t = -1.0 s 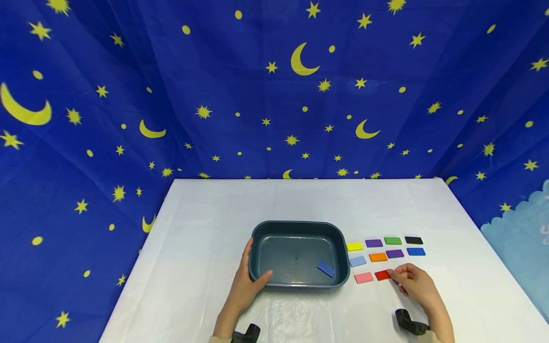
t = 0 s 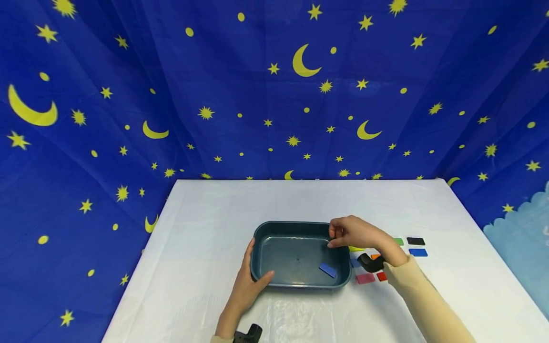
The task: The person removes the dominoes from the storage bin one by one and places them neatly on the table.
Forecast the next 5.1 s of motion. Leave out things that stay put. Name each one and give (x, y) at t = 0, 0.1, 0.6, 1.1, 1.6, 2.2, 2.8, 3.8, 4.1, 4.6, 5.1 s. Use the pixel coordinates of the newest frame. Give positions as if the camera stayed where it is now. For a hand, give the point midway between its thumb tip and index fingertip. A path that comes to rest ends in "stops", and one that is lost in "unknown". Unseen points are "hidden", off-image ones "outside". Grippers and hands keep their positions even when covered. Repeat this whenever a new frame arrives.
blue domino: (328, 271) (328, 271) (327, 270) (314, 270) (302, 270) (301, 268) (300, 265) (299, 265) (298, 266) (297, 258) (309, 243)
right hand: (330, 244) (323, 248) (327, 260) (314, 260) (301, 259) (306, 269) (304, 265) (301, 265) (301, 265) (301, 257) (310, 242)

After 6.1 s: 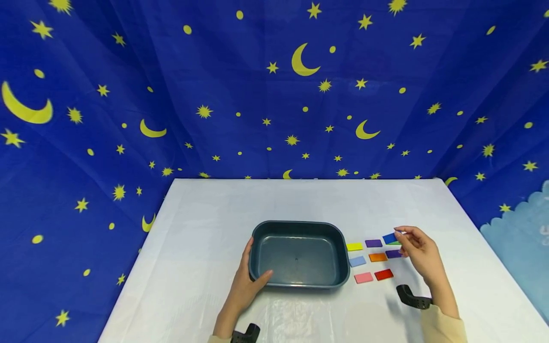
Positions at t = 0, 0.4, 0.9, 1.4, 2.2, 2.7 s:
blue domino: (391, 238) (403, 254) (402, 267) stops
right hand: (395, 233) (406, 247) (404, 260) (405, 263) stops

